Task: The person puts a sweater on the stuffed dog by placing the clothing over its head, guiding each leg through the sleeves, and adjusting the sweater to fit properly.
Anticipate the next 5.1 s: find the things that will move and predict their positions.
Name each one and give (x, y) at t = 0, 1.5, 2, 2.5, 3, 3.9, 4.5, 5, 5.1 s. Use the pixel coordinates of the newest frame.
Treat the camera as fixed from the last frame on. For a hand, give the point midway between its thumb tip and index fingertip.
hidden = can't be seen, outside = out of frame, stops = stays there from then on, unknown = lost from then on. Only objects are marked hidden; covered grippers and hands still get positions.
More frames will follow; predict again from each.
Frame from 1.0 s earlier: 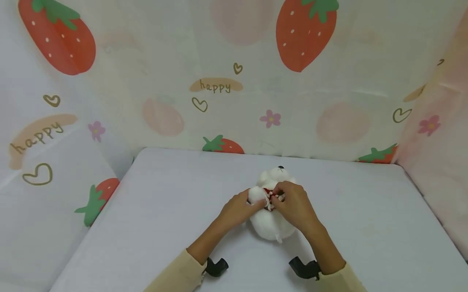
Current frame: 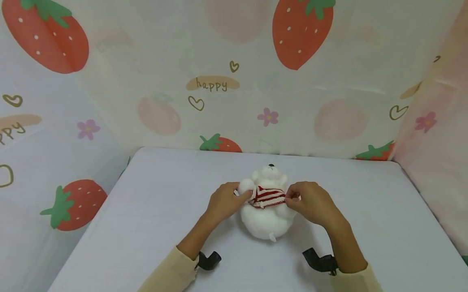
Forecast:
red and white striped sweater: (268, 197) (268, 192) (272, 192) (270, 191) (269, 192) (270, 192) (276, 191) (274, 192) (273, 193)
left hand: (246, 191) (269, 184) (269, 185) (268, 186) (268, 190) (268, 187) (265, 184) (259, 191) (257, 192)
right hand: (279, 197) (274, 190) (274, 195) (272, 193) (268, 193) (268, 190) (272, 183) (276, 179) (277, 179)

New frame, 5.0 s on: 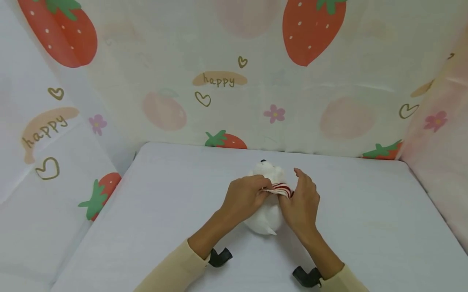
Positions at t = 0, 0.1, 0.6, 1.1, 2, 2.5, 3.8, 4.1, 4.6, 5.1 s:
red and white striped sweater: (280, 190) (279, 190) (276, 192) (275, 193) (284, 193) (284, 195) (275, 195) (274, 197) (275, 196) (268, 195)
left hand: (266, 188) (264, 190) (254, 195) (256, 200) (277, 192) (275, 192) (263, 197) (264, 201) (266, 202) (243, 179)
right hand: (282, 177) (283, 177) (286, 181) (285, 179) (283, 179) (282, 183) (279, 189) (277, 192) (274, 195) (278, 193)

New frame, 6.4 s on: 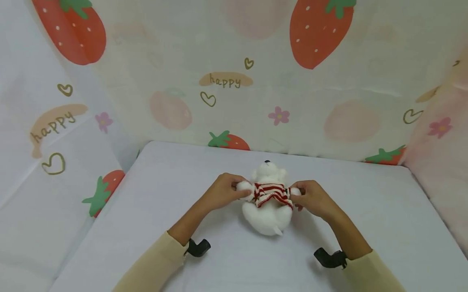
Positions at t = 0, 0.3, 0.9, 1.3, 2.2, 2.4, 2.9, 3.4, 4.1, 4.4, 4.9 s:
white stuffed dog: (269, 200) (270, 199) (270, 199) (270, 199) (277, 196) (277, 202) (281, 212) stops
red and white striped sweater: (272, 193) (273, 193) (272, 192) (273, 192) (279, 189) (279, 194) (283, 205) (283, 204) stops
left hand: (248, 188) (249, 189) (252, 191) (253, 191) (255, 184) (255, 189) (260, 194) (257, 196) (258, 188) (258, 190) (252, 204)
right hand: (281, 193) (282, 192) (279, 194) (281, 195) (287, 183) (284, 188) (287, 194) (288, 194) (290, 193) (290, 196) (294, 198)

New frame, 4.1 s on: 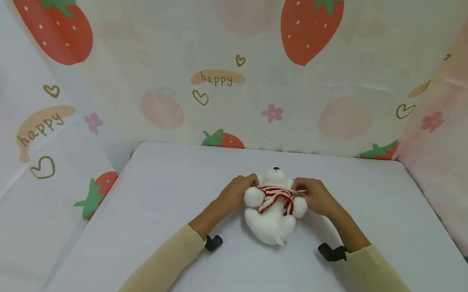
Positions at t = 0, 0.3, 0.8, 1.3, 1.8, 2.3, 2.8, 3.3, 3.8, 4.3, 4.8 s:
red and white striped sweater: (276, 196) (276, 197) (277, 198) (277, 198) (279, 199) (281, 199) (282, 199) (276, 203) (274, 206) (272, 203) (270, 204)
left hand: (252, 186) (253, 188) (247, 202) (246, 206) (253, 210) (255, 210) (255, 209) (238, 202) (236, 214) (244, 193) (252, 197)
right hand: (284, 191) (284, 193) (289, 195) (293, 216) (284, 213) (283, 215) (284, 217) (298, 217) (296, 224) (298, 200) (280, 204)

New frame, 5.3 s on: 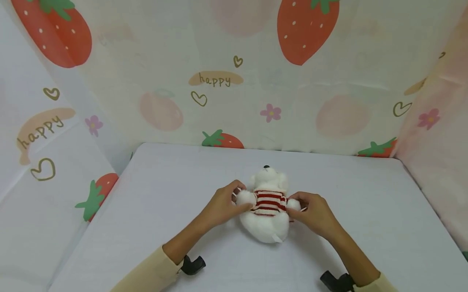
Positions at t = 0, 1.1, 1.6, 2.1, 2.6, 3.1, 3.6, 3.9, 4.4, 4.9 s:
white stuffed dog: (268, 205) (271, 205) (270, 180) (267, 187) (266, 197) stops
red and white striped sweater: (270, 202) (274, 201) (271, 192) (247, 194) (249, 207) (251, 180) (251, 181) (247, 181) (252, 179) (246, 207)
left hand: (247, 195) (251, 196) (250, 177) (249, 187) (246, 180) (248, 175) (252, 177) (248, 180) (247, 174) (246, 180)
right hand: (281, 203) (277, 193) (272, 179) (270, 189) (276, 180) (270, 180) (269, 179) (270, 183) (269, 179) (274, 183)

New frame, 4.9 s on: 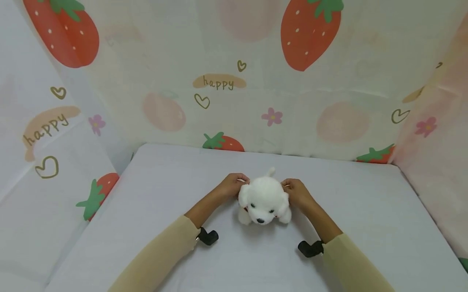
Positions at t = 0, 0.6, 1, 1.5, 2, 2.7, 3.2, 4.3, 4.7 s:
red and white striped sweater: (246, 208) (246, 210) (246, 210) (255, 184) (254, 183) (248, 210) (252, 186) (251, 186) (256, 183)
left hand: (246, 182) (241, 186) (241, 197) (251, 208) (251, 208) (251, 209) (246, 197) (246, 194) (246, 192)
right hand: (274, 186) (281, 193) (280, 201) (272, 208) (272, 212) (273, 216) (279, 200) (276, 196) (277, 196)

